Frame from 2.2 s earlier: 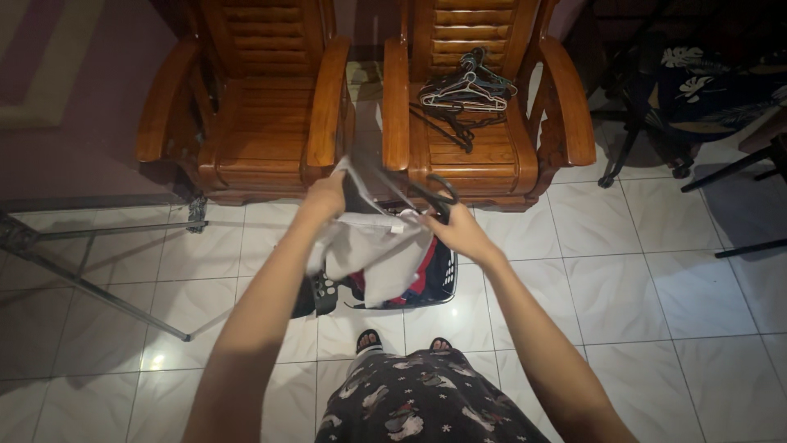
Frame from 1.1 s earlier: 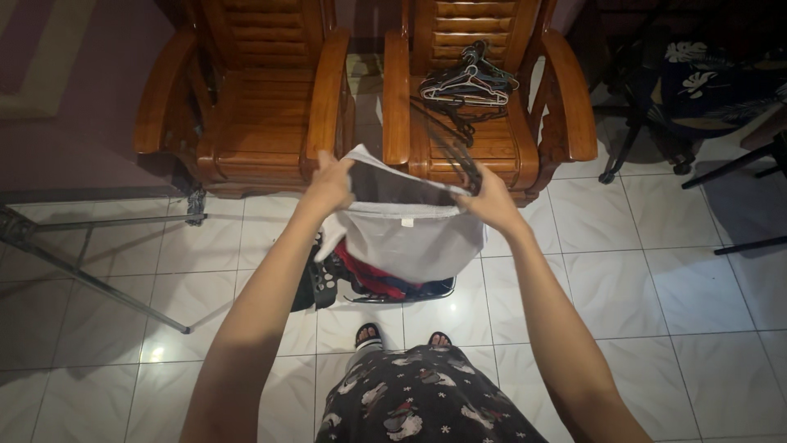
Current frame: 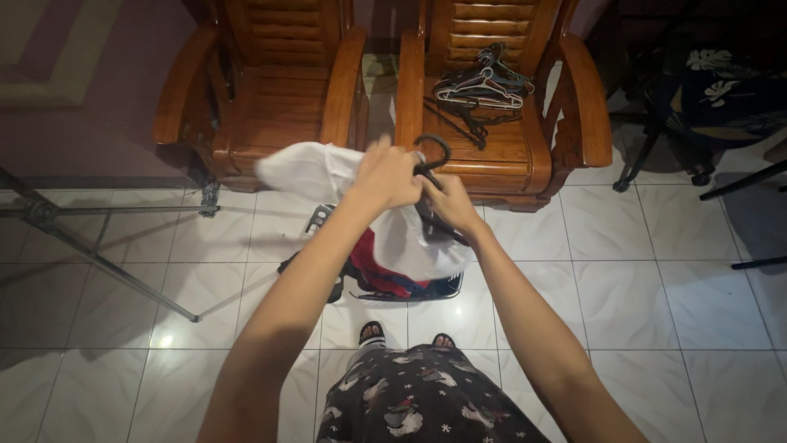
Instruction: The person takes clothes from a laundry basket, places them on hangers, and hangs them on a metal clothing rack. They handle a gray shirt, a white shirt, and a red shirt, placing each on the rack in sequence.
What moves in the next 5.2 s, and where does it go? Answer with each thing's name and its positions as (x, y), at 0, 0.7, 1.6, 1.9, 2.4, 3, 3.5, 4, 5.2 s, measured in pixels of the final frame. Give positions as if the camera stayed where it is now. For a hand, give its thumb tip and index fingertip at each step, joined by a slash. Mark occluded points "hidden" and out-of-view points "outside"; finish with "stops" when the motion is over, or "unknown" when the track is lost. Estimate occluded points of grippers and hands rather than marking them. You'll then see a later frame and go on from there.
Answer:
white shirt: (381, 212) (354, 215) (374, 208) (377, 208) (389, 218) (397, 226) (419, 225) (421, 218) (402, 211)
black plastic hanger: (424, 182) (398, 162) (372, 144) (374, 151) (404, 144) (408, 169) (453, 160) (432, 163) (391, 143)
left hand: (416, 181)/(414, 166) (390, 160)/(382, 143) (364, 139)/(349, 127) (361, 149)/(351, 137) (402, 159)/(395, 147) (358, 197)/(350, 181) (337, 182)/(337, 176) (367, 165)/(372, 157) (344, 181)/(336, 173)
right hand: (419, 179)/(423, 198) (430, 202)/(416, 213) (473, 200)/(470, 196) (478, 194)/(478, 193) (428, 172)/(426, 158) (445, 187)/(446, 168) (458, 169)/(457, 165) (433, 171)/(434, 166) (448, 141)/(457, 111)

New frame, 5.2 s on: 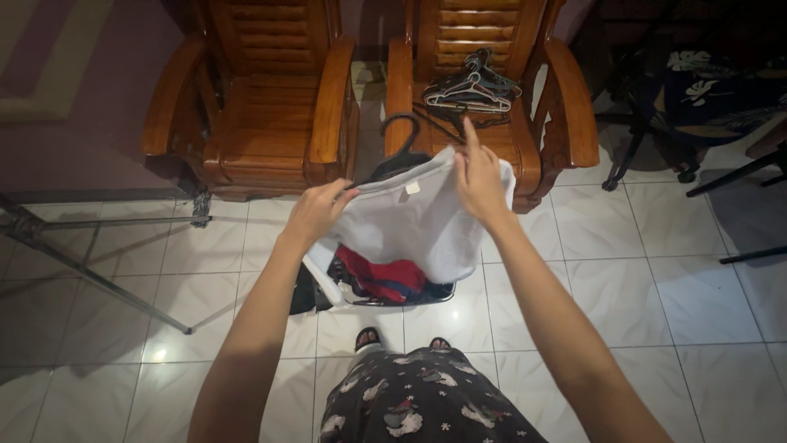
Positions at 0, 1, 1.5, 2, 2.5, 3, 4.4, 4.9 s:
white shirt: (412, 224) (422, 241) (388, 270) (265, 346) outside outside outside outside
black plastic hanger: (402, 158) (403, 166) (347, 221) (203, 312) outside outside outside outside
left hand: (356, 194)/(349, 187) (364, 209)/(347, 206) (319, 267)/(310, 265) (196, 364)/(188, 362) outside outside outside outside
right hand: (457, 156)/(466, 127) (441, 171)/(450, 167) (378, 220)/(373, 207) (235, 292)/(232, 284) (50, 405)/(45, 396) outside outside outside

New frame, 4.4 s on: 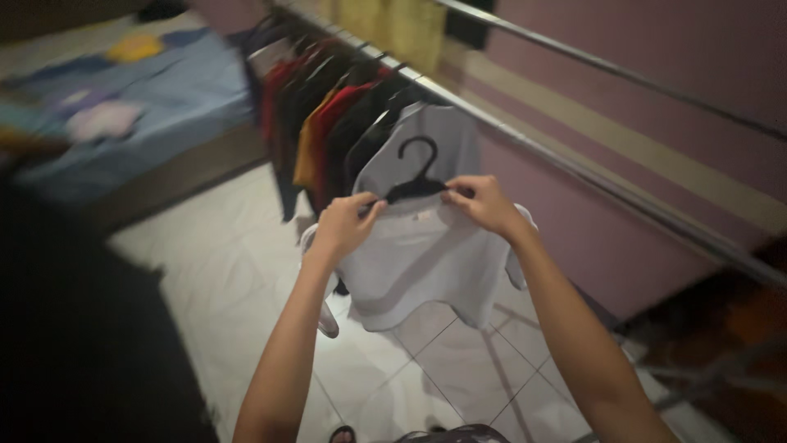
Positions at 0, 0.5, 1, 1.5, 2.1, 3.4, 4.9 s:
white shirt: (421, 265) (371, 189) (344, 198) (379, 233) (386, 183) (359, 153) (355, 148)
black plastic hanger: (417, 185) (412, 111) (428, 102) (447, 129) (432, 88) (421, 75) (422, 75)
left hand: (384, 205)/(375, 201) (385, 122)/(385, 119) (417, 112)/(419, 110) (456, 141)/(462, 143) (441, 107)/(442, 102) (423, 96)/(436, 74) (424, 98)/(439, 75)
right hand: (448, 196)/(445, 191) (454, 141)/(462, 131) (463, 136)/(480, 128) (467, 170)/(464, 172) (435, 131)/(433, 125) (434, 90)/(450, 73) (431, 95)/(449, 74)

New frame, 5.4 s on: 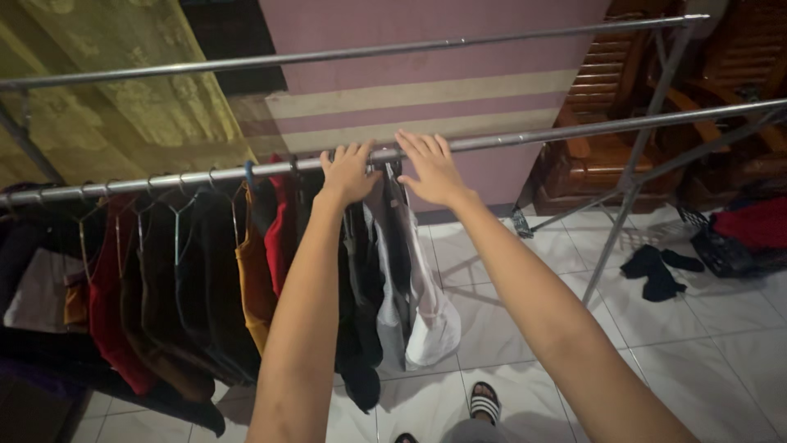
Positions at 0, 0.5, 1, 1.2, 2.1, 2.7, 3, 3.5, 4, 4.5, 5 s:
left hand: (379, 176)/(371, 140) (413, 178)/(400, 130) (624, 206)/(631, 175) (728, 232)/(742, 202) outside outside outside outside outside outside outside
right hand: (401, 180)/(399, 132) (461, 186)/(462, 141) (658, 215)/(679, 178) (786, 240)/outside outside outside outside outside outside outside outside

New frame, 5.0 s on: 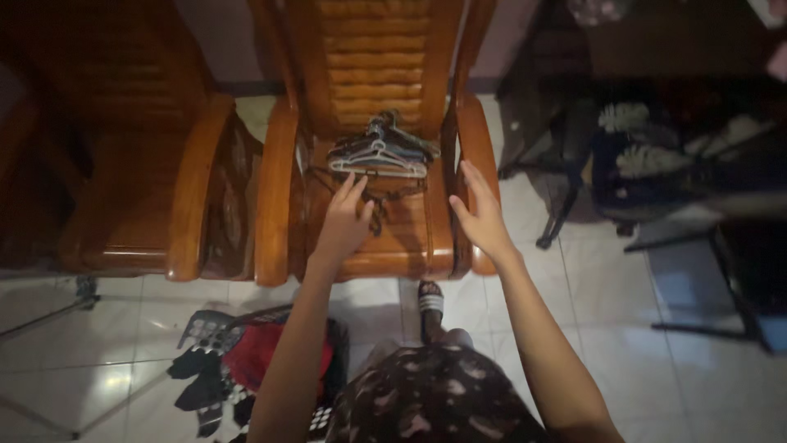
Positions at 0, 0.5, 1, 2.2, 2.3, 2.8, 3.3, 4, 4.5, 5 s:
white plastic hanger: (378, 161) (378, 161) (387, 150) (407, 147) (414, 145) (377, 215) (205, 430) outside outside outside
left hand: (371, 204)/(364, 177) (371, 162)/(366, 141) (376, 144)/(376, 130) (402, 128)/(401, 118) (409, 126)/(404, 126) (363, 196)/(359, 184) outside outside outside outside
right hand: (453, 196)/(464, 161) (440, 159)/(442, 139) (399, 151)/(400, 139) (422, 126)/(415, 118) (426, 123)/(421, 113) (389, 199)/(381, 195) (199, 405)/(196, 402) outside outside (25, 398)/(47, 381)

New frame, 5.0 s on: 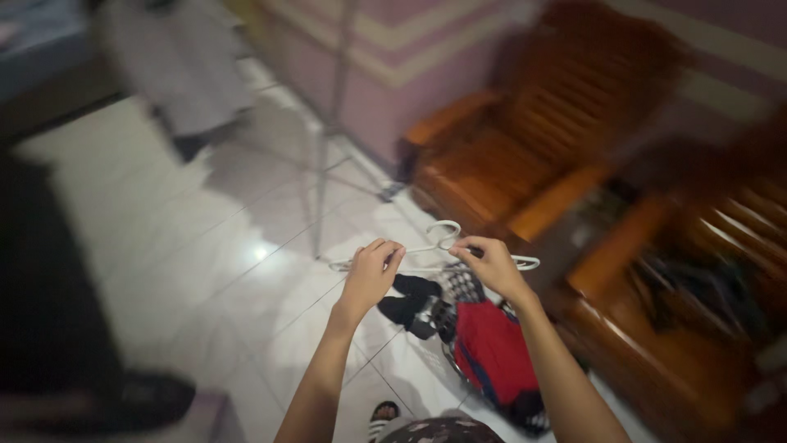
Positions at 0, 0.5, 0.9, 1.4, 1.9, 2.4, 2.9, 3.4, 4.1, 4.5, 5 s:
white plastic hanger: (433, 256) (480, 250) (505, 245) (543, 247) (535, 267) (529, 263) (561, 281) (560, 293) (611, 264) (688, 227) (641, 230)
red shirt with navy trim: (494, 351) (494, 351) (494, 351) (494, 351) (485, 300) (477, 300) (497, 290) (490, 331) (518, 312) (584, 311) (565, 299)
gray striped garment: hidden hidden hidden hidden hidden hidden hidden hidden (473, 278) (468, 271) (464, 302)
left hand: (403, 253)/(403, 254) (457, 223)/(456, 224) (485, 221)/(483, 221) (507, 238)/(515, 232) (486, 287)/(491, 282) (481, 302)/(486, 296) (532, 285)/(532, 276) (509, 302)/(504, 270) (504, 241)/(497, 230) (511, 249)/(518, 232) (552, 252)/(559, 243)
right hand: (455, 253)/(455, 251) (505, 256)/(511, 257) (518, 246)/(524, 246) (555, 253)/(557, 254) (543, 267)/(546, 270) (540, 273)/(541, 276) (524, 289)/(558, 281) (524, 312)/(544, 315) (592, 299)/(598, 291) (649, 268)/(664, 282) (635, 265)/(634, 257)

